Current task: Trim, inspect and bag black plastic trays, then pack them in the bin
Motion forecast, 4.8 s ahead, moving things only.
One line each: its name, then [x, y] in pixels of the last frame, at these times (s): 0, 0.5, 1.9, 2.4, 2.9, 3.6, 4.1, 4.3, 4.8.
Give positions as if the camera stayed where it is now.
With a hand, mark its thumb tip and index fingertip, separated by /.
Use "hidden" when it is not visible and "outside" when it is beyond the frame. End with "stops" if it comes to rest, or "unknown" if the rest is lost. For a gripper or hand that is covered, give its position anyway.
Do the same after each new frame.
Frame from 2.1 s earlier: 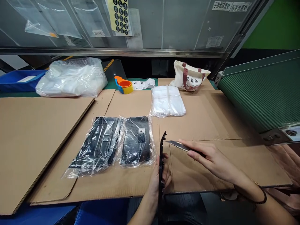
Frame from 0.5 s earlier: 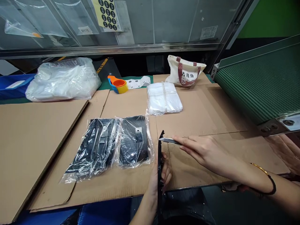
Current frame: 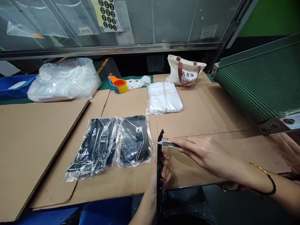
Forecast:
black perforated plastic tray: [159, 175] [160, 175] [167, 171] [161, 125] [181, 126] [180, 128] [179, 126] [179, 124] [177, 124]
silver utility knife: [176, 146] [176, 142] [193, 140] stops
left hand: [159, 156]/[165, 158] [158, 155]/[166, 158] [162, 153]/[165, 155] [161, 136]/[155, 123] [152, 139]/[154, 130] unknown
right hand: [183, 149]/[169, 141] [183, 145]/[170, 137] [193, 144]/[186, 136] [189, 124]/[180, 126] [203, 119]/[197, 119] [202, 119]/[194, 120] [207, 117]/[192, 120] [211, 118]/[191, 120] [213, 120]/[191, 122]

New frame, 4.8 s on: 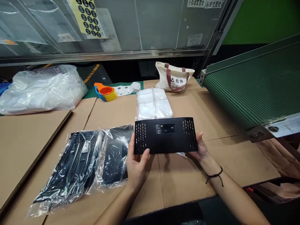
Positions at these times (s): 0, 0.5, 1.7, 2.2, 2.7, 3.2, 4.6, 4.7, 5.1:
black perforated plastic tray: [165, 136] [167, 143] [169, 137] [170, 137] [170, 137] [170, 138] [166, 140] [164, 141] [161, 140]
left hand: [147, 149]/[133, 134] [135, 158]/[133, 135] [154, 156]/[133, 137] [151, 157]/[134, 137] [152, 158]/[134, 137] [152, 157]/[135, 138] [148, 157]/[130, 137] [146, 158]/[127, 139] [134, 160]/[119, 140]
right hand: [201, 131]/[180, 132] [184, 139]/[187, 131] [180, 139]/[193, 120] [182, 138]/[192, 120] [181, 138]/[192, 120] [181, 137]/[190, 121] [182, 137]/[189, 122] [181, 139]/[185, 124] [179, 143]/[175, 138]

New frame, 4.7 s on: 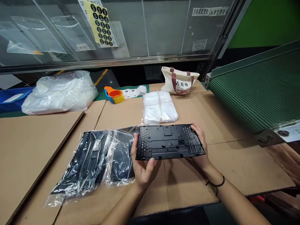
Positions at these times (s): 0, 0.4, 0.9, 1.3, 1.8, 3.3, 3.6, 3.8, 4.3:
black perforated plastic tray: [169, 142] [166, 141] [188, 115] [196, 115] [191, 116] [175, 125] [186, 118] [191, 119] [182, 147]
clear plastic bag: hidden hidden hidden hidden hidden [159, 107] [158, 109] [153, 110] [157, 117]
left hand: [152, 157]/[135, 138] [142, 158]/[128, 140] [153, 138]/[158, 128] [154, 114]/[157, 116] [154, 112]/[154, 114] [156, 102]/[154, 102] [153, 104]/[153, 104] [145, 107]/[143, 115] [160, 130]/[158, 135]
right hand: [186, 140]/[190, 126] [184, 144]/[181, 139] [203, 123]/[199, 121] [206, 124]/[203, 121] [199, 129]/[193, 126] [181, 139]/[183, 147] [188, 136]/[184, 135] [201, 137]/[195, 132] [187, 165]/[182, 159]

